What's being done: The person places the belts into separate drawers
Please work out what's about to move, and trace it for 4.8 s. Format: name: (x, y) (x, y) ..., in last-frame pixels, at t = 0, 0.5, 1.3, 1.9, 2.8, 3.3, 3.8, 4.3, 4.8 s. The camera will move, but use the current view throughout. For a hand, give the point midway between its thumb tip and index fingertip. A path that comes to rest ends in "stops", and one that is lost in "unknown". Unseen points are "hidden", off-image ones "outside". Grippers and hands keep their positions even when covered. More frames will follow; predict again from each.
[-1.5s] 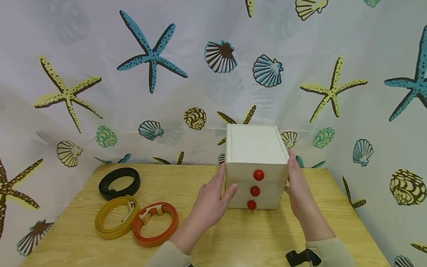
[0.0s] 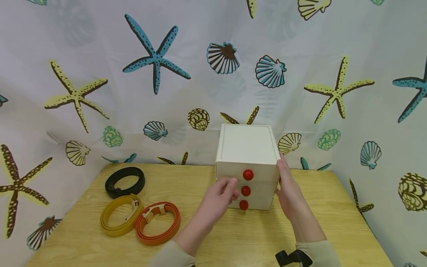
white drawer with red knob: (248, 172) (248, 172) (248, 173) (248, 177) (248, 180) (249, 183) (250, 185) (250, 188) (250, 191)
left hand: (225, 177) (236, 174) (238, 172) (237, 178) (238, 185) (239, 190) (241, 193) (240, 198) (240, 204)

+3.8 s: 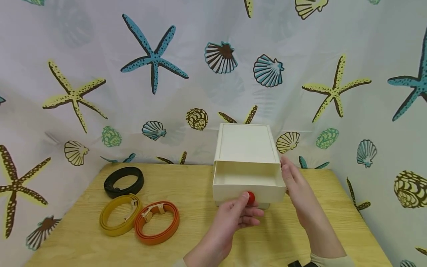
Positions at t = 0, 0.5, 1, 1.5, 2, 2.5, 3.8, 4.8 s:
left hand: (239, 192) (239, 197) (238, 203) (237, 207) (235, 208) (218, 213) (178, 201) (167, 217)

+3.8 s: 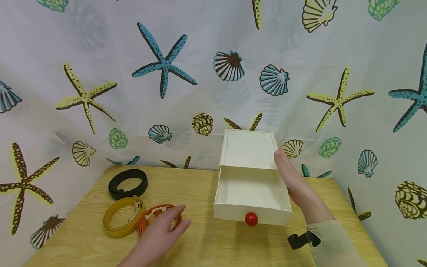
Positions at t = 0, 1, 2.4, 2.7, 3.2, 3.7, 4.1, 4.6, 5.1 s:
coiled orange belt: (159, 221) (159, 221) (161, 223) (161, 221) (163, 219) (167, 220) (166, 220) (166, 217) (167, 207)
left hand: (182, 204) (170, 219) (163, 229) (164, 227) (167, 226) (169, 227) (170, 226) (170, 217) (169, 206)

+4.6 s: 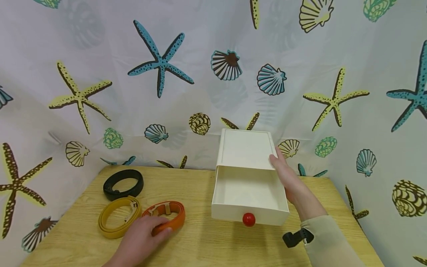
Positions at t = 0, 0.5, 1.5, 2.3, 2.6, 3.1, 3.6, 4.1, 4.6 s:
coiled orange belt: (163, 218) (164, 208) (169, 184) (191, 170) (205, 170) (225, 173) (240, 179) (249, 184) (251, 186)
left hand: (167, 218) (166, 207) (170, 187) (188, 175) (200, 176) (218, 180) (232, 185) (239, 189) (241, 189)

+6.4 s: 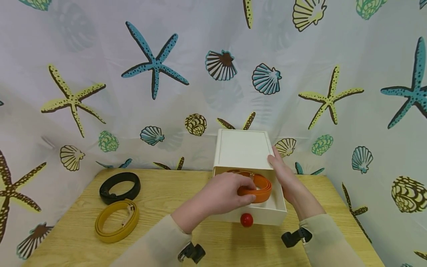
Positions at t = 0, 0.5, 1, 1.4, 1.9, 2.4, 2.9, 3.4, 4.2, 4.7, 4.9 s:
left hand: (240, 189) (240, 191) (240, 191) (239, 191) (239, 187) (240, 181) (240, 183) (242, 188) (241, 203) (241, 216) (241, 218)

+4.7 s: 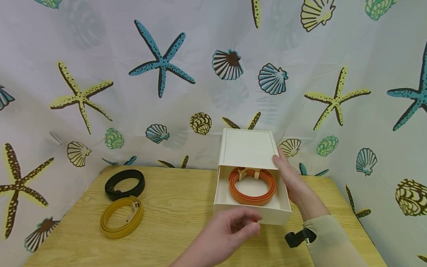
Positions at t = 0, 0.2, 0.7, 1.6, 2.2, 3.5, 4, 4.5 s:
white drawer with red knob: (252, 206) (252, 206) (252, 206) (252, 206) (251, 206) (252, 200) (251, 195) (251, 189)
left hand: (246, 215) (245, 217) (244, 224) (241, 224) (240, 218) (243, 210) (242, 204) (242, 196)

